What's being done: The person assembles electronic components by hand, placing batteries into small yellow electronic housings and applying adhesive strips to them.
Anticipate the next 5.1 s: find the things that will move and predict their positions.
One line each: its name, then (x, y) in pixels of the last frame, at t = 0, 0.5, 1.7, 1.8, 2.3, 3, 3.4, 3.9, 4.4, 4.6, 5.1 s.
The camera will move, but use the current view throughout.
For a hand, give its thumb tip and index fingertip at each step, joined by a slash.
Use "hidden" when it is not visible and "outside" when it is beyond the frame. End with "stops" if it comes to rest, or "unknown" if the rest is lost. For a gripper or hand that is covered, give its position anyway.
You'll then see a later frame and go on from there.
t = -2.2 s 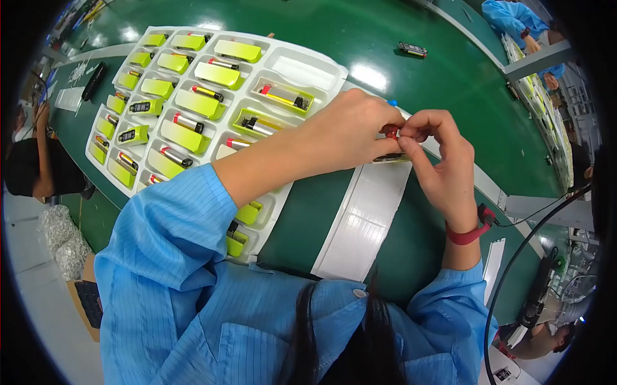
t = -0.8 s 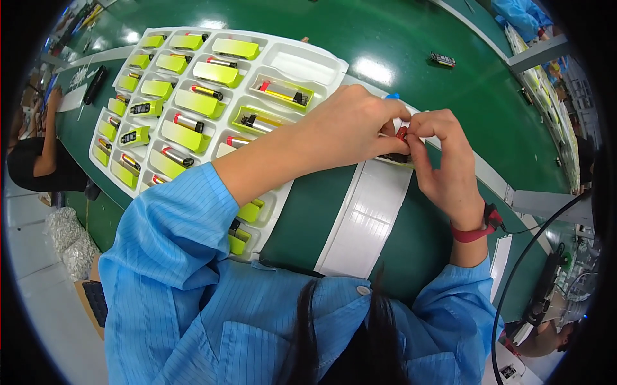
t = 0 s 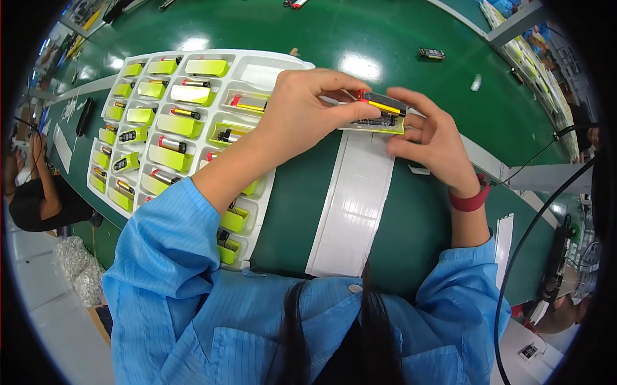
yellow housing with wired battery: (378, 116) (378, 112) (385, 118) (386, 118) (388, 116) (378, 119) (381, 121) (380, 113) (374, 105) (380, 104) (374, 102)
left hand: (367, 110)/(366, 91) (357, 110)/(366, 90) (351, 120)/(365, 109) (356, 121)/(370, 109) (358, 115)/(366, 105) (366, 101)/(366, 69) (372, 115)/(377, 109) (370, 98)/(377, 107) (364, 94)/(371, 96) (365, 99)/(372, 92) (361, 93)/(367, 91)
right hand: (393, 138)/(392, 99) (392, 132)/(397, 102) (390, 137)/(393, 105) (392, 138)/(396, 104) (395, 132)/(398, 102) (396, 136)/(399, 103) (406, 122)/(398, 102) (414, 114)/(413, 88) (410, 118)/(414, 105) (399, 117)/(407, 105) (402, 100)/(403, 101)

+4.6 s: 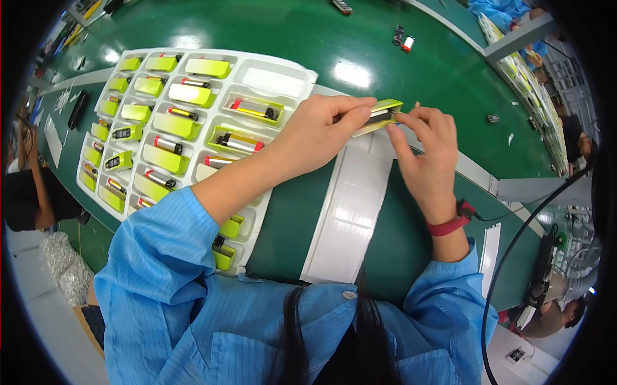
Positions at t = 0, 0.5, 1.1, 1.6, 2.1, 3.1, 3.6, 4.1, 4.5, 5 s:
yellow housing with wired battery: (378, 116) (373, 115) (373, 121) (370, 127) (378, 135) (381, 137) (374, 140) (372, 136) (371, 139) (374, 144)
left hand: (365, 112)/(371, 104) (360, 106)/(365, 103) (364, 107)/(369, 113) (363, 112)/(367, 120) (368, 104)/(373, 124) (376, 135)/(382, 117) (364, 158)/(376, 122) (364, 154)/(374, 123) (365, 155)/(377, 128) (369, 159)/(381, 132)
right hand: (395, 130)/(404, 119) (400, 114)/(400, 115) (393, 122)/(389, 123) (398, 126)/(393, 121) (404, 124)/(401, 114) (405, 139)/(403, 126) (403, 144)/(400, 129) (402, 151)/(400, 135) (397, 151)/(397, 139) (389, 152)/(392, 135)

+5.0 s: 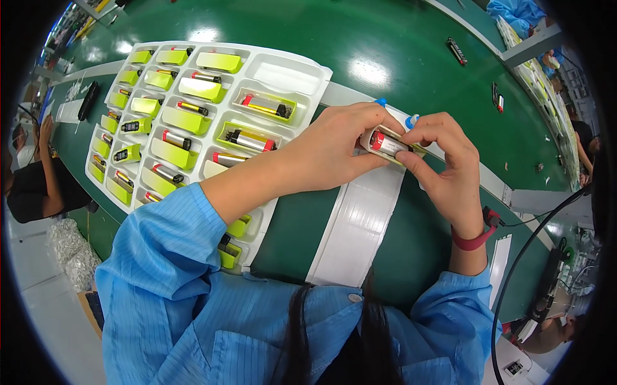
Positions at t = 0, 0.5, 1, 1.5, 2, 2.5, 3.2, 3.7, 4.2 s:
yellow housing with wired battery: (389, 146) (396, 143) (387, 138) (392, 137) (376, 147) (373, 149) (371, 161) (389, 122) (386, 114)
black circuit board with wired battery: (497, 97) (497, 97) (497, 97) (497, 97) (497, 97) (497, 97) (520, 122) (457, 184) (413, 235)
left hand: (384, 162)/(397, 134) (389, 158)/(407, 130) (381, 129)/(389, 118) (392, 152)/(401, 116) (391, 175)/(383, 150) (380, 171)/(372, 152) (371, 171)/(374, 149) (383, 136)/(390, 106) (381, 112)/(384, 99)
right hand: (405, 156)/(409, 138) (399, 157)/(408, 132) (423, 136)/(408, 119) (407, 156)/(408, 131) (400, 150)/(390, 139) (396, 160)/(392, 146) (519, 127)/(524, 131) (465, 194)/(473, 188) (429, 115)/(425, 98)

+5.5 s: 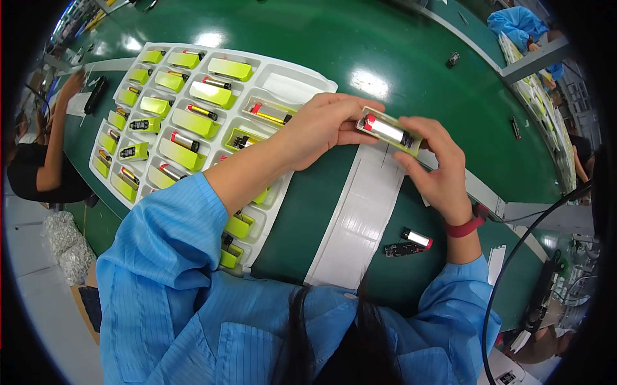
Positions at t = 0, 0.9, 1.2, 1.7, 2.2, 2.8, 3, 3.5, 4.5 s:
yellow housing with wired battery: (389, 132) (469, 118) (358, 82) (263, 94) (180, 259) (180, 259) (180, 259) (180, 259) hidden
white tray of yellow housings: (208, 139) (208, 139) (208, 139) (208, 139) (196, 143) (176, 145) (165, 163) (190, 149) (200, 134)
left hand: (359, 109)/(379, 110) (383, 198)/(391, 191) (360, 254)/(367, 247) (251, 239)/(258, 226) (243, 272)/(239, 245) (147, 252)/(119, 234) (122, 251)/(133, 231) (130, 251)/(121, 232) (132, 87)/(134, 79)
right hand: (405, 151)/(409, 115) (473, 117)/(487, 102) (393, 90)/(394, 71) (303, 88)/(308, 70) (336, 59)/(336, 47) (257, 204)/(269, 203) (197, 269)/(209, 270) (273, 19)/(273, 21) (287, 251)/(290, 235)

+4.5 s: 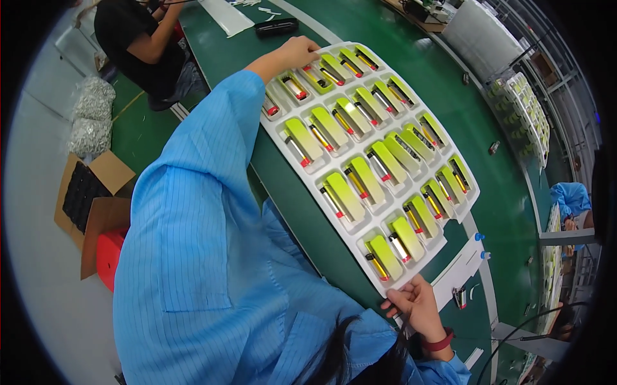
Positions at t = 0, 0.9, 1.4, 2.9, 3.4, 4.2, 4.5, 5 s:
white tray of yellow housings: (364, 159) (361, 136) stops
black circuit board with wired battery: (460, 297) (456, 290) (462, 280) (476, 284) (480, 269) (477, 273) (479, 271) (453, 301)
left hand: (318, 58)/(320, 52) (468, 244)/(471, 241) (445, 277)/(453, 269) (479, 280)/(488, 272) (471, 269)/(481, 257) (473, 258)/(478, 256) (477, 258)/(481, 257) (456, 289)/(455, 294)
right hand: (393, 293)/(395, 281) (447, 299)/(463, 284) (459, 287)/(464, 285) (477, 283)/(479, 279) (481, 269)/(483, 264) (467, 289)/(471, 288) (472, 289)/(477, 289) (473, 269)/(478, 260)

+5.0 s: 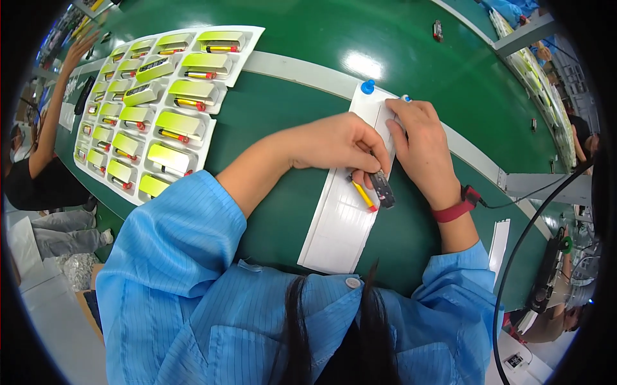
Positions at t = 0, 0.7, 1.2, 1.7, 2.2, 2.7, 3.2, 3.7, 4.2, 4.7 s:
black circuit board with wired battery: (374, 191) (381, 174) (382, 181) (392, 131) (354, 164) (368, 159) (391, 128) stops
white backing paper piece: hidden hidden (401, 140) (434, 113) hidden hidden hidden hidden hidden hidden
narrow white adhesive strip: hidden hidden hidden hidden hidden (394, 136) (395, 116) (392, 121) stops
left hand: (376, 169)/(385, 175) (382, 154)/(388, 157) (385, 158)/(389, 164) (384, 120)/(392, 117) (354, 139)/(371, 135) (364, 134)/(372, 112) (379, 104)/(390, 110) (383, 106)/(391, 111) (377, 123)/(388, 113) (380, 123)/(392, 110)
right hand: (395, 124)/(391, 108) (397, 115)/(404, 90) (424, 148)/(423, 141) (454, 110)/(453, 100) (392, 98)/(390, 85) (413, 152)/(422, 141) (419, 119)/(430, 113) (410, 121)/(420, 115) (410, 125)/(425, 121) (415, 114)/(431, 108)

